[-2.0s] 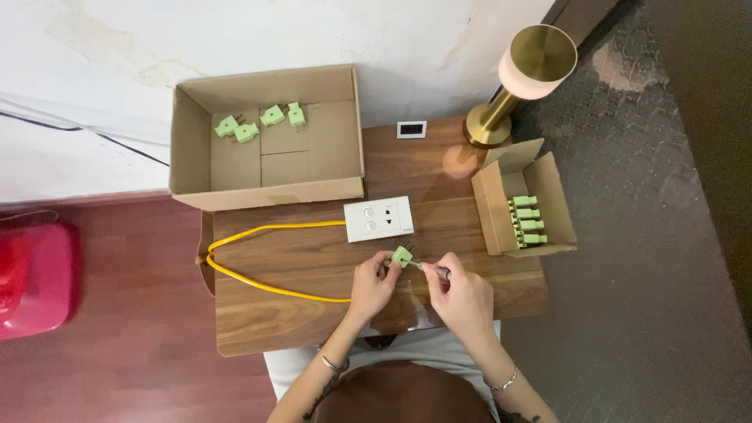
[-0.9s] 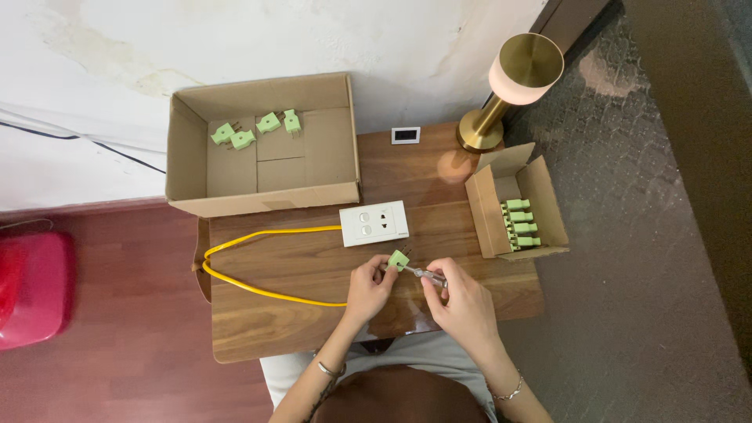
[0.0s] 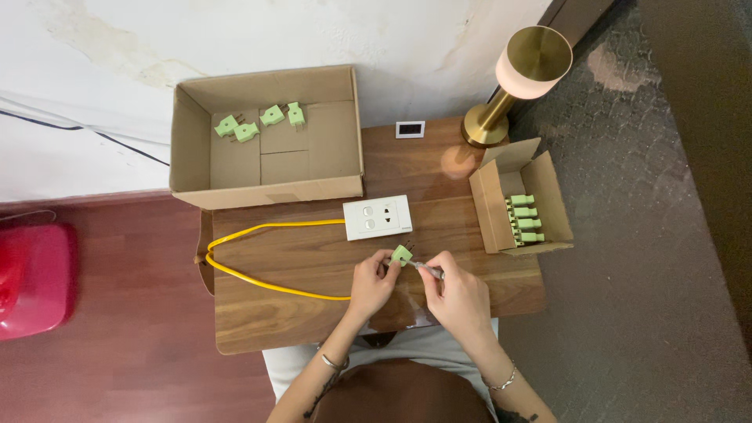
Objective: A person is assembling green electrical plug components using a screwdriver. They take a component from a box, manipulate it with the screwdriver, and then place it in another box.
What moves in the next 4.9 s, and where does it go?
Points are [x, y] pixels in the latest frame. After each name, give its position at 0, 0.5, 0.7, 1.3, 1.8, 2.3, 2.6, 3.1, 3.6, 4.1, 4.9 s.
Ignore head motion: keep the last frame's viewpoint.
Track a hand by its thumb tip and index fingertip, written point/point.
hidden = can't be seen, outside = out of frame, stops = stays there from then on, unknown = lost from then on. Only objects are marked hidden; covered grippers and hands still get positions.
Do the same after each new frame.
green plug with yellow cable: [402, 255] [402, 255] [402, 255] [403, 238] [404, 220] [398, 210] [394, 208] [393, 210] [390, 211] [389, 212] [385, 215]
clear-handled screwdriver: [428, 268] [448, 248] stops
left hand: [398, 265]/[400, 257] [396, 265]/[399, 256] [396, 264]/[399, 257] [401, 269]/[400, 264] [392, 269]/[392, 257] [378, 229]/[364, 208] stops
right hand: [420, 273]/[430, 269] [444, 268]/[456, 265] [442, 256]/[452, 255] [406, 266]/[397, 258] [402, 225]/[398, 216] [388, 216]/[390, 205] [388, 213]/[389, 203] [387, 215]/[390, 203] [384, 218]/[389, 207] [381, 217]/[387, 207] [410, 221]/[404, 207]

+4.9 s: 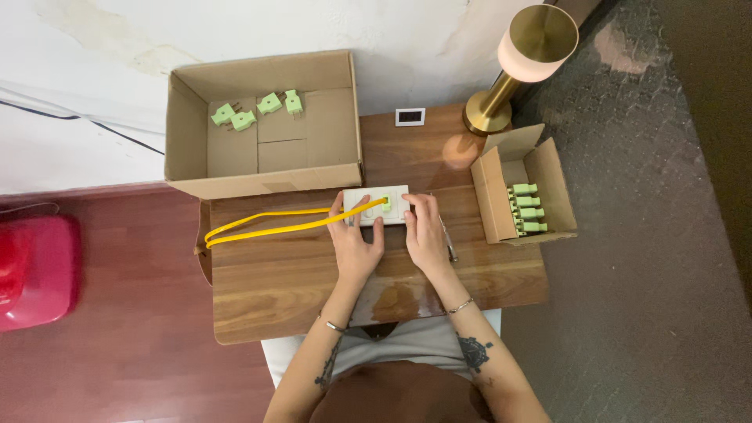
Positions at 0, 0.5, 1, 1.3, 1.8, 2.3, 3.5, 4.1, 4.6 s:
left hand: [380, 218]/[368, 195] [379, 218]/[367, 195] [379, 218]/[367, 194] [379, 218]/[367, 195] [379, 218]/[367, 196] [379, 218]/[364, 198] [364, 210]/[348, 191] stops

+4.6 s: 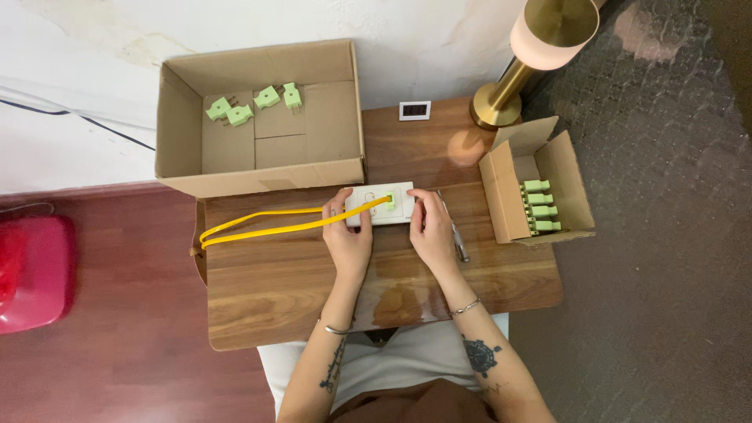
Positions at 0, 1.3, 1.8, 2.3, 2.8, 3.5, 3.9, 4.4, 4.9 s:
left hand: [363, 212]/[349, 190] [394, 219]/[368, 193] stops

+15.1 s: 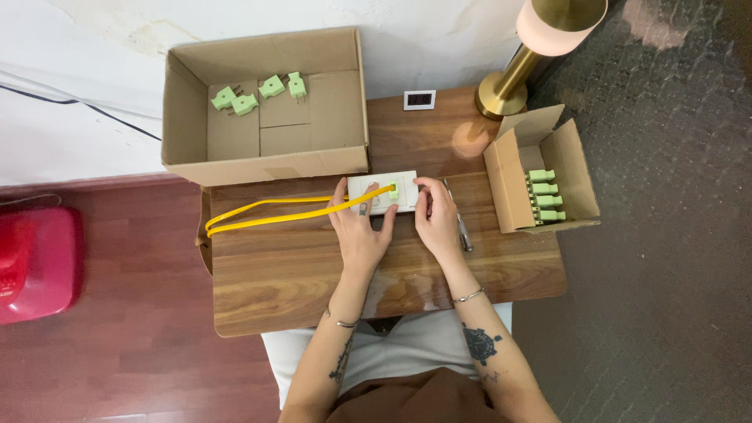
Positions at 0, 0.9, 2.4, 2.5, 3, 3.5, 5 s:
left hand: [396, 205]/[375, 185] [393, 204]/[375, 185] [372, 196]/[352, 175] [372, 196]/[352, 176] [374, 196]/[355, 176] [379, 199]/[361, 180] [389, 210]/[367, 178]
right hand: [422, 194]/[415, 181] [423, 194]/[415, 181] [422, 194]/[414, 180] [422, 193]/[414, 181] [421, 194]/[413, 180] [421, 195]/[414, 180] [387, 193]/[389, 180]

